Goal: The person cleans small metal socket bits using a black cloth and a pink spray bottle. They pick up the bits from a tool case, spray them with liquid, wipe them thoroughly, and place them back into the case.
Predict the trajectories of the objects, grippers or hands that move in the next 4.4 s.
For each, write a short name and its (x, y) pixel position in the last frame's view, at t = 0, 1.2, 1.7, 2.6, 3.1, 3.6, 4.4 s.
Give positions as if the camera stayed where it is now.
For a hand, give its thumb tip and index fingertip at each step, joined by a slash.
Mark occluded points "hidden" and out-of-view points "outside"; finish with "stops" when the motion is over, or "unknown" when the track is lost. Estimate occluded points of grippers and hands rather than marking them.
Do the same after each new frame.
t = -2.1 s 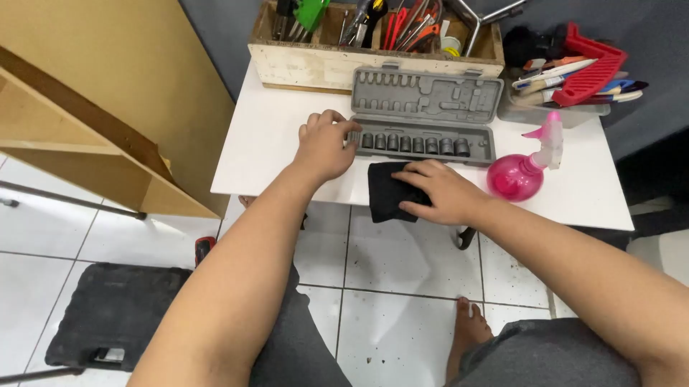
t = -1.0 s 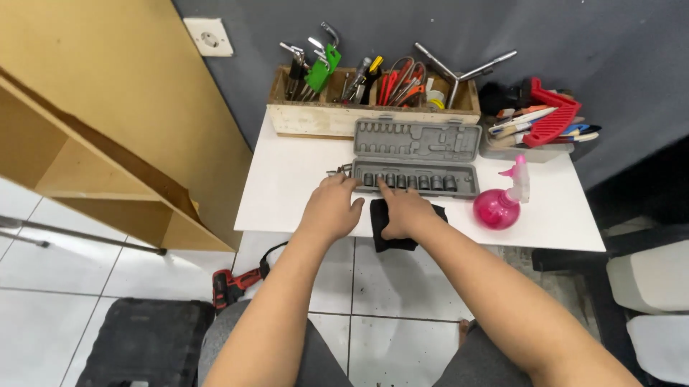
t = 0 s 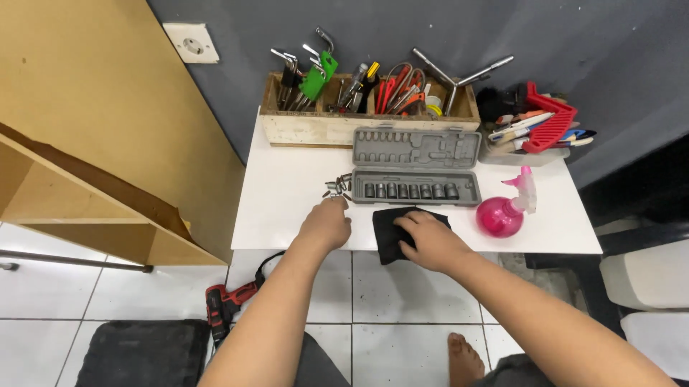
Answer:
black cloth: (403, 232) (424, 242) (394, 231) (395, 231) (390, 233) (394, 232) (388, 233)
left hand: (345, 220)/(342, 208) (388, 218)/(391, 215) (331, 206)/(333, 195) (386, 227)/(387, 222) (347, 203)/(347, 196) (388, 230)/(387, 229) (346, 193)/(347, 189)
right hand: (404, 242)/(397, 222) (439, 236)/(434, 227) (400, 242)/(390, 229) (400, 236)/(394, 222) stops

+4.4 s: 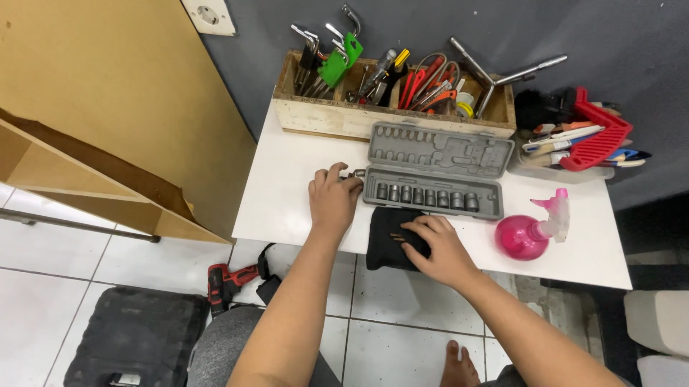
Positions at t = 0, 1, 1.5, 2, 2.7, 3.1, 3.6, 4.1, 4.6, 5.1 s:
small rusty metal bits: (351, 178) (398, 235) stops
left hand: (358, 190)/(359, 185) (345, 194)/(328, 173) (343, 196)/(345, 179) (344, 178)/(343, 178) (402, 228)/(401, 225) (350, 183)/(353, 177) (345, 178)/(344, 179) (396, 233)/(396, 229) (353, 182)/(353, 177) (349, 178)/(350, 176)

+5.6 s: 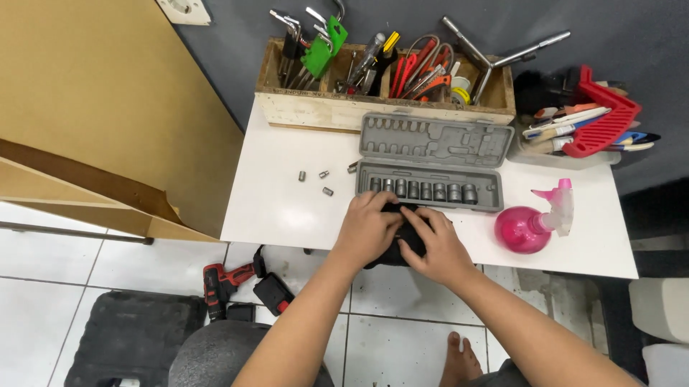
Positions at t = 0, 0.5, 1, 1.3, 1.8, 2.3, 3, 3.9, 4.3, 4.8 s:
black cloth: (394, 236) (391, 234) (391, 234) (390, 233) (391, 234) (392, 235) (398, 236) (426, 242) (421, 241) (405, 236)
pink spray bottle: (530, 224) (530, 224) (530, 224) (530, 224) (530, 224) (530, 224) (530, 224) (530, 222) (522, 229) (449, 293)
left hand: (397, 222)/(400, 220) (336, 169)/(341, 165) (352, 167)/(353, 164) (350, 177)/(348, 173) (342, 179)/(329, 165) (340, 179)/(342, 176) (397, 231)/(398, 215) (418, 237)/(421, 230) (406, 233)/(404, 215) (378, 246)/(376, 217)
right hand: (402, 241)/(402, 209) (402, 241)/(396, 220) (402, 242)/(398, 216) (402, 241)/(398, 217) (402, 241)/(398, 217) (402, 241)/(399, 217) (405, 240)/(406, 216) (512, 209)/(568, 171) (511, 207)/(517, 198) (419, 273)/(418, 269)

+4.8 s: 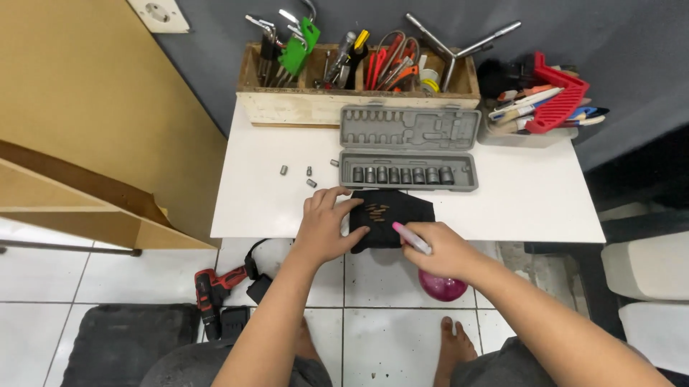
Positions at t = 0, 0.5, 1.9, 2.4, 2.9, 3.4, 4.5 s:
pink spray bottle: (435, 269) (433, 271) (479, 202) stops
left hand: (365, 229)/(361, 202) (365, 244)/(360, 209) (373, 216)/(373, 211) (378, 213)/(378, 202) (377, 223)/(379, 215) (374, 226)/(379, 215) (370, 211)/(375, 203)
right hand: (405, 250)/(404, 248) (402, 254)/(400, 253) (473, 176)/(478, 167) (454, 209)/(504, 158) (401, 251)/(392, 225) (383, 232)/(380, 212) (401, 211)/(392, 206)

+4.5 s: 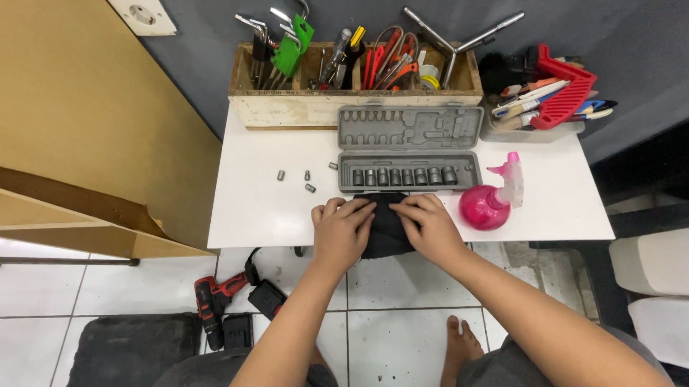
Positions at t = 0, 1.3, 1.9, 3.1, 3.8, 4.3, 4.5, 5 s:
left hand: (371, 215)/(376, 206) (374, 224)/(375, 216) (371, 240)/(378, 234) (371, 238)/(373, 235) (373, 235)/(377, 228) (367, 251)/(369, 245) (375, 224)/(375, 219) (375, 223)/(372, 221)
right hand: (403, 214)/(393, 208) (390, 229)/(379, 208) (398, 237)/(381, 226) (391, 239)/(385, 232) (387, 232)/(387, 226) (390, 239)/(385, 228) (389, 244)/(387, 227) (391, 237)/(383, 227)

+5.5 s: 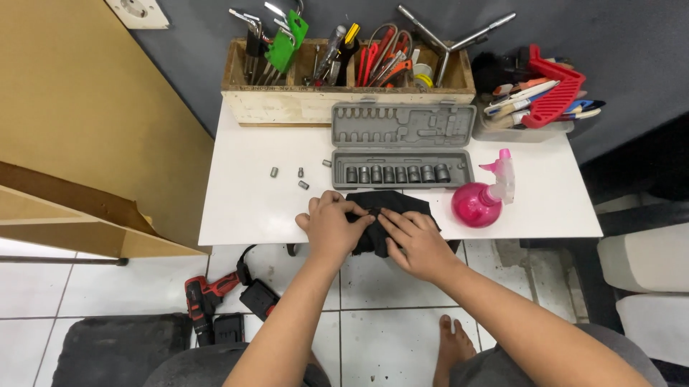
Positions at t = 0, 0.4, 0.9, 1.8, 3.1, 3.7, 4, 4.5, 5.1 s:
left hand: (368, 219)/(364, 219) (364, 245)/(359, 240) (368, 227)/(367, 224) (364, 230)/(362, 218) (368, 230)/(370, 223) (364, 226)/(372, 219) (361, 205)/(369, 191) (354, 203)/(357, 183) (353, 208)/(355, 191)
right hand: (387, 238)/(377, 219) (391, 246)/(383, 234) (384, 241)/(378, 226) (390, 225)/(387, 215) (385, 230)/(381, 225) (389, 214)/(384, 207) (395, 201)/(393, 187) (406, 201)/(407, 183) (404, 208)/(405, 192)

